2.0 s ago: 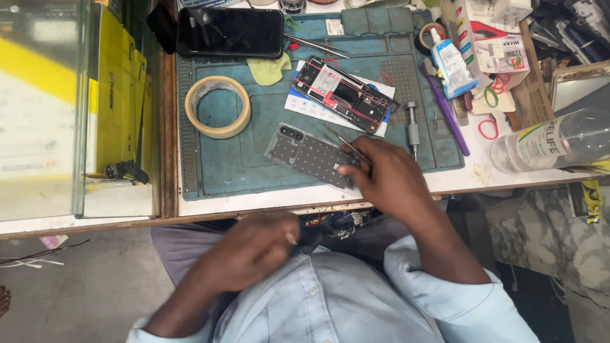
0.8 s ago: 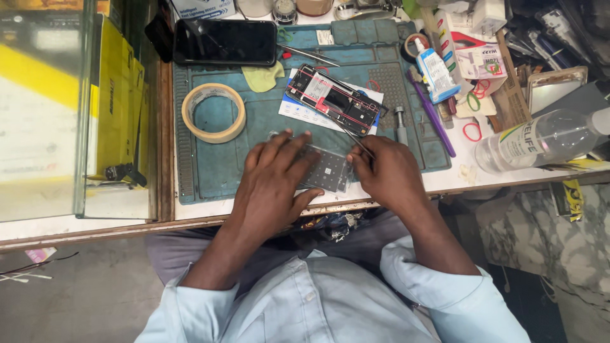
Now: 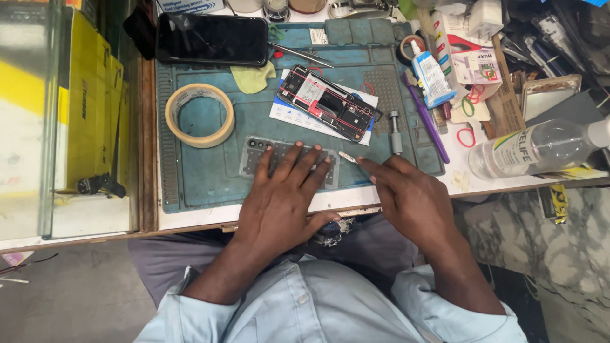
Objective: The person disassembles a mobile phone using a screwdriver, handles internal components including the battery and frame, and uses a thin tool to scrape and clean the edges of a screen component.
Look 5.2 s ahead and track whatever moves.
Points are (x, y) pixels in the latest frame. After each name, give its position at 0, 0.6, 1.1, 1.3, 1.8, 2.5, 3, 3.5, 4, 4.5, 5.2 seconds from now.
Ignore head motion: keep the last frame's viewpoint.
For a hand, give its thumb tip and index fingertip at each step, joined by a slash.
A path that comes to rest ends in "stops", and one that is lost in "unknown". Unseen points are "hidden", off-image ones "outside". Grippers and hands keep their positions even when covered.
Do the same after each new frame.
gray dotted phone back cover: (290, 163) (286, 152) (287, 152) (287, 151) (286, 151) (288, 153) (289, 154) (288, 152) (286, 150) (288, 151) (289, 161)
thin metal scalpel: (372, 170) (361, 152) (358, 148) (354, 145) (355, 146) (357, 148) (359, 150) (367, 153) (364, 153) (365, 147) (333, 155)
left hand: (337, 216)/(324, 158) (330, 204)/(320, 146) (332, 202)/(322, 145) (331, 201)/(322, 144) (330, 203)/(319, 145) (333, 204)/(323, 147) (334, 207)/(323, 150) (334, 205)/(322, 147) (333, 201)/(322, 145) (333, 202)/(323, 144) (332, 217)/(318, 159)
right hand: (378, 182)/(360, 161) (368, 165)/(349, 144) (364, 160)/(347, 141) (363, 158)/(347, 141) (364, 156)/(347, 141) (367, 159)/(348, 143) (366, 160)/(349, 145) (379, 162)/(362, 147) (372, 163)/(355, 147) (365, 154)/(352, 137) (338, 151)/(338, 147)

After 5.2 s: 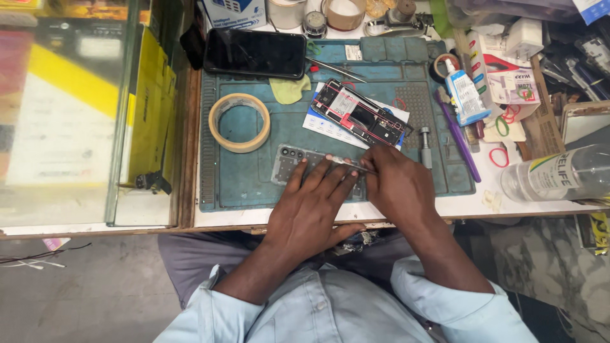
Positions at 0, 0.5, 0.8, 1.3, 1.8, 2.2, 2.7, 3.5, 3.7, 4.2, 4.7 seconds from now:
gray dotted phone back cover: (320, 172) (319, 174) (316, 170) (314, 162) (314, 163) (311, 162) (310, 159) (313, 162) (315, 165) stops
thin metal scalpel: (364, 170) (322, 155) (313, 148) (306, 131) (303, 134) (296, 133) (294, 130) (296, 135) (300, 140) (298, 147) (300, 149)
left hand: (361, 230)/(350, 173) (355, 236)/(340, 180) (337, 231)/(306, 157) (334, 208)/(305, 142) (333, 209)/(301, 143) (331, 210)/(300, 146) (328, 206)/(299, 142) (336, 214)/(303, 148) (338, 218)/(307, 151) (340, 223)/(305, 158) (337, 227)/(304, 160)
right hand: (369, 166)/(370, 162) (326, 160)/(315, 147) (318, 154)/(304, 144) (310, 134)/(300, 128) (308, 140)/(299, 132) (298, 137)/(289, 129) (295, 132)/(288, 125) (298, 137)/(291, 132) (300, 143)/(294, 138) (299, 152)/(292, 146) (299, 152)/(293, 147)

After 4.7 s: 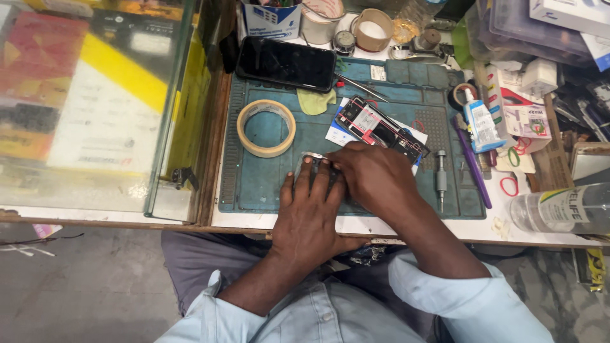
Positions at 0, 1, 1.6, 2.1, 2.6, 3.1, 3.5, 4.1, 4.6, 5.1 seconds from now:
gray dotted phone back cover: (338, 182) (339, 185) (337, 185) (341, 190) (343, 190) (343, 190) (343, 190) (346, 176) stops
thin metal scalpel: (337, 162) (306, 142) (310, 140) (307, 148) (293, 173) (369, 194) (402, 219) (372, 195) (366, 185) (365, 189)
left hand: (365, 242)/(338, 172) (364, 242)/(334, 174) (355, 246)/(330, 176) (363, 250)/(337, 183) (377, 293)/(389, 255) (304, 223)/(303, 193) (314, 213)/(314, 198) (323, 184)/(324, 152) (322, 179)/(325, 143) (326, 182)/(328, 146)
right hand: (337, 165)/(330, 159) (302, 155)/(306, 149) (309, 150)/(314, 143) (314, 161)/(315, 152) (282, 195)/(279, 184) (368, 203)/(366, 190) (387, 221)/(382, 209) (389, 205)/(365, 187) (380, 195)/(361, 181) (380, 196)/(359, 186)

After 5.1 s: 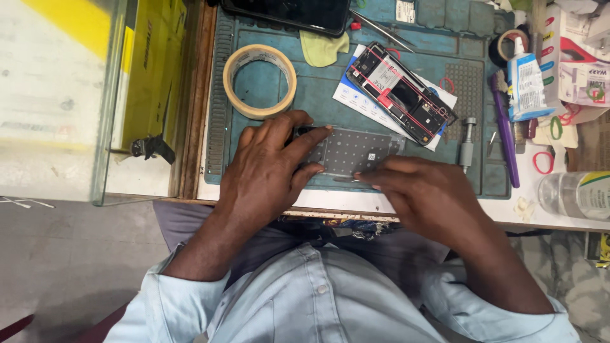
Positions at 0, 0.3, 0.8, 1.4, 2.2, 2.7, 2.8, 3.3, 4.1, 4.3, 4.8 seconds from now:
gray dotted phone back cover: (350, 152) (350, 152) (348, 155) (347, 152) (347, 155) (346, 155) (346, 155) (347, 156) (338, 157) (339, 160) (343, 176)
thin metal scalpel: (369, 181) (370, 180) (371, 185) (368, 182) (360, 182) (365, 183) (360, 183) (364, 182) (428, 183) (504, 168) (495, 143)
left hand: (321, 173)/(326, 128) (321, 175)/(325, 130) (320, 177)/(326, 133) (318, 175)/(322, 132) (318, 177)/(322, 134) (317, 177)/(321, 133) (317, 178)/(322, 133) (316, 178)/(319, 134) (314, 181)/(315, 137) (319, 190)/(317, 143) (297, 208)/(322, 169)
right hand: (386, 191)/(362, 177) (386, 192)/(362, 177) (385, 197)/(364, 184) (379, 192)/(358, 178) (377, 197)/(351, 179) (380, 194)/(352, 180) (381, 196)/(352, 180) (379, 196)/(352, 181) (437, 195)/(427, 175) (508, 188)/(505, 153) (513, 167)/(510, 143)

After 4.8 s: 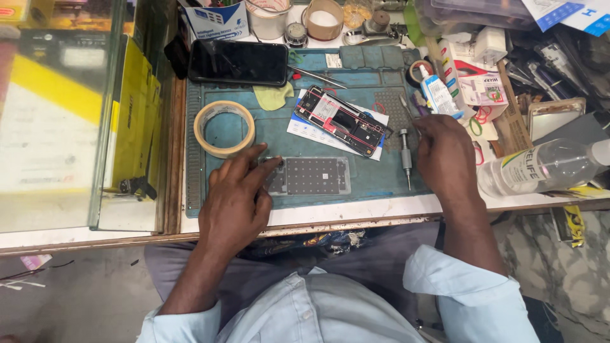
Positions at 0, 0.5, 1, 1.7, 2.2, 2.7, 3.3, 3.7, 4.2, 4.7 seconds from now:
gray dotted phone back cover: (305, 175) (310, 174) (306, 173) (302, 171) (303, 176) (293, 184) (297, 177) (294, 176) (294, 183) (293, 186)
red-handled paintbrush: hidden hidden hidden hidden (459, 75) (472, 64) (383, 123) (340, 132) (314, 129) (291, 142)
left hand: (262, 195)/(275, 159) (301, 216)/(292, 167) (288, 195)/(274, 160) (275, 185)/(254, 154) (278, 191)/(262, 162) (271, 204)/(255, 177) (294, 240)/(292, 191) (290, 236)/(291, 187) (289, 244)/(285, 193) (286, 249)/(285, 196)
right hand: (425, 139)/(416, 121) (313, 215)/(312, 158) (327, 210)/(321, 168) (434, 128)/(438, 119) (446, 80)/(453, 78) (447, 64)/(473, 63) (335, 141)/(337, 128) (318, 147)/(323, 143) (293, 149)/(286, 143) (268, 164)/(265, 154)

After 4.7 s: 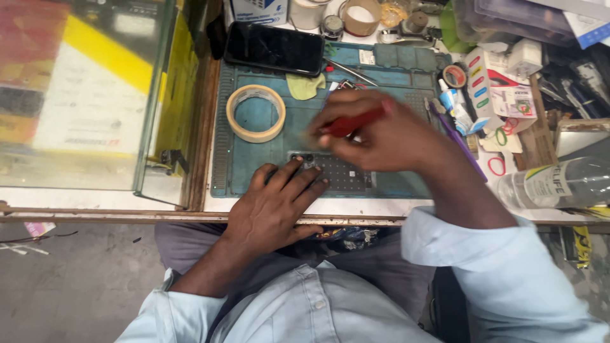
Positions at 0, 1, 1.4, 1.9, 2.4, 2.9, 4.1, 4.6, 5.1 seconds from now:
gray dotted phone back cover: (331, 172) (335, 173) (339, 173) (340, 175) (331, 166) (338, 164) (331, 158) (330, 162) (333, 164)
red-handled paintbrush: (347, 125) (422, 139) (415, 156) (368, 159) (464, 133) (464, 128) (453, 124) stops
left hand: (317, 232)/(322, 180) (324, 236)/(325, 177) (328, 240)/(319, 147) (317, 234)/(285, 113) (309, 223)/(303, 130) (326, 223)/(332, 168) (338, 216)/(350, 158) (336, 219)/(349, 161) (340, 220)/(351, 163)
right hand: (322, 144)/(318, 135) (402, 169)/(405, 162) (397, 183)/(390, 179) (334, 177)/(325, 168) (425, 138)/(413, 145) (458, 147)/(479, 120) (384, 178)/(376, 169) (386, 189)/(367, 169) (389, 191)/(375, 179)

